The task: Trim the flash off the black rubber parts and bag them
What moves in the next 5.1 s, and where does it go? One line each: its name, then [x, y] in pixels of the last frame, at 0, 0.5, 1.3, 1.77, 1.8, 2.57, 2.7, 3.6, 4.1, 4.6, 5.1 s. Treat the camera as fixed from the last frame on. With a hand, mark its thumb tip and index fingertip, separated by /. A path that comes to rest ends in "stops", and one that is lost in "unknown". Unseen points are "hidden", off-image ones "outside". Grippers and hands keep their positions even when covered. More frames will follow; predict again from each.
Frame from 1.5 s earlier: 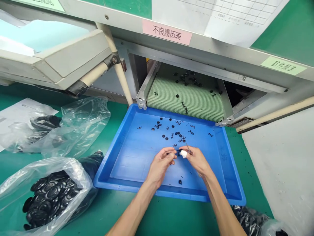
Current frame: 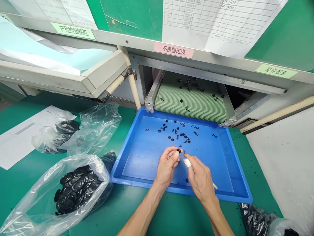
trimming knife with pale handle: [201, 171] [200, 172] [200, 172] [203, 173] [203, 173] [202, 154] [202, 152] [202, 158] [204, 165] [207, 173] [192, 164]
small black rubber disc: [189, 142] [189, 142] [189, 142] [189, 142] [189, 142] [189, 142] [190, 140] [188, 154] [187, 153] [184, 153] [183, 152]
left hand: [179, 153]/[178, 149] [178, 152]/[177, 149] [181, 156]/[178, 152] [183, 157]/[181, 154] [183, 157]/[181, 154] [182, 151]/[179, 149] [182, 151]/[180, 150] [186, 155]/[186, 152] [185, 154]/[185, 150] [186, 156]/[183, 151] [183, 153]/[182, 150]
right hand: [191, 163]/[183, 155] [190, 165]/[182, 155] [189, 164]/[182, 154] [191, 165]/[184, 155] [191, 165]/[183, 155] [197, 146]/[192, 139] [195, 144]/[190, 138] [191, 157]/[187, 156] [200, 159]/[191, 147] [194, 164]/[186, 157] [188, 159]/[182, 163]

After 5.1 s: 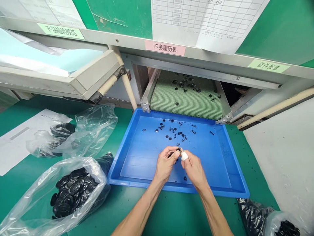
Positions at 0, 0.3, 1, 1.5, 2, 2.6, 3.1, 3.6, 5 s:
trimming knife with pale handle: [189, 162] [194, 146] [189, 153] [198, 167] [198, 169] [197, 168] [188, 161] [190, 146] [199, 165]
small black rubber disc: [183, 135] [183, 135] [178, 150] [176, 150] [175, 149] [176, 149] [178, 150] [170, 153] hidden
small black rubber disc: hidden hidden hidden hidden hidden hidden hidden [180, 135] [176, 148]
left hand: [180, 151]/[179, 149] [178, 150]/[175, 149] [176, 149]/[178, 148] [175, 148]/[178, 148] [174, 148]/[177, 147] [175, 149]/[177, 147] [177, 151]/[178, 148] [172, 147]/[172, 146] [178, 151]/[176, 147]
right hand: [184, 157]/[179, 161] [192, 144]/[186, 141] [182, 152]/[178, 148] [189, 159]/[183, 154] [184, 157]/[180, 152] [183, 157]/[179, 152] [183, 156]/[178, 156] [184, 140]/[179, 137] [187, 156]/[180, 151]

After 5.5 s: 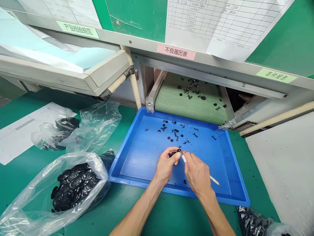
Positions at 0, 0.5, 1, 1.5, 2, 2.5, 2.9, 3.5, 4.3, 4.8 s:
trimming knife with pale handle: [200, 168] [187, 161] [192, 163] [197, 166] [202, 168] [198, 170] [197, 172] [210, 183] [211, 177] [212, 172]
small black rubber disc: [179, 151] [177, 150] [171, 156] hidden hidden hidden hidden hidden hidden hidden
small black rubber disc: hidden hidden [182, 135] [176, 150] [178, 150] [177, 150] [178, 151] [173, 157] hidden hidden
small black rubber disc: [185, 182] [185, 182] [185, 182] [185, 182] [185, 182] [185, 181] [186, 181] [186, 181] [187, 158] [186, 156]
left hand: [180, 153]/[178, 149] [178, 150]/[178, 150] [175, 149]/[173, 149] [176, 149]/[177, 148] [177, 149]/[180, 148] [177, 149]/[180, 148] [179, 151]/[180, 149] [176, 152]/[176, 149] [186, 158]/[188, 162] [187, 157]/[186, 157]
right hand: [188, 159]/[182, 155] [183, 158]/[178, 160] [187, 139]/[182, 133] [183, 155]/[174, 149] [191, 160]/[183, 154] [186, 159]/[181, 154] [183, 158]/[179, 160] [193, 180]/[184, 180] [194, 161]/[186, 155] [199, 165]/[190, 160]

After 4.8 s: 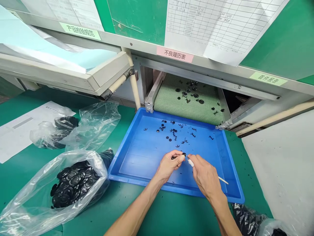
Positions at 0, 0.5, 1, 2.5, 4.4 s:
trimming knife with pale handle: [209, 170] [210, 170] hidden [208, 179] hidden
clear plastic bag of small black rubber parts: [260, 223] [260, 223] [260, 223] [260, 223] outside
left hand: [185, 156]/[184, 156] [185, 157]/[185, 156] [184, 157]/[187, 158] [138, 180]/[138, 185] outside
right hand: [196, 164]/[187, 159] [194, 163]/[187, 156] [189, 162]/[185, 167] [195, 170]/[186, 167] unknown

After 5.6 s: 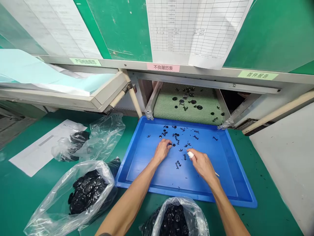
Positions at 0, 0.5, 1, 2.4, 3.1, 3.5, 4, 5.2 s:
trimming knife with pale handle: [207, 165] [198, 167] [189, 155] [189, 154] [199, 165] [199, 167] [195, 164] [198, 168]
small black rubber disc: [171, 144] [177, 153] [174, 152] hidden hidden hidden hidden hidden
small black rubber disc: hidden hidden hidden [171, 150] [179, 150] [180, 153] [177, 153] [180, 152]
left hand: [172, 146]/[173, 144] [179, 156]/[178, 151] [176, 154]/[174, 150] [171, 150]/[171, 148] [179, 149]/[178, 147] [180, 155]/[180, 151] [179, 155]/[179, 151] [180, 154]/[181, 152]
right hand: [194, 155]/[186, 151] [187, 161]/[179, 154] [188, 156]/[182, 157] [188, 155]/[182, 152] [190, 157]/[182, 152] [187, 161]/[181, 157] stops

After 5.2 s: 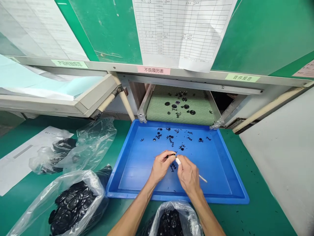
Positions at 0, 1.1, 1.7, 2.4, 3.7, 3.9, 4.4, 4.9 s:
trimming knife with pale handle: [192, 170] hidden [198, 171] [195, 171] [199, 156] [198, 160] [190, 168] [187, 158]
small black rubber disc: hidden [177, 156] [175, 155] [175, 154] [171, 152] [169, 156] hidden hidden
small black rubber disc: hidden hidden [181, 149] [181, 149] [181, 149] [183, 149] [177, 158] [175, 155]
left hand: [174, 157]/[176, 155] [177, 153]/[181, 156] [174, 156]/[176, 152] [175, 155]/[174, 153] [172, 153]/[173, 149] [172, 151]/[173, 153] [178, 156]/[180, 153] [176, 153]/[178, 152]
right hand: [181, 162]/[175, 160] [184, 158]/[177, 155] [188, 163]/[181, 157] [183, 161]/[178, 155] [196, 157]/[191, 156] [189, 155]/[182, 149] [180, 156]/[178, 155] [179, 156]/[178, 154]

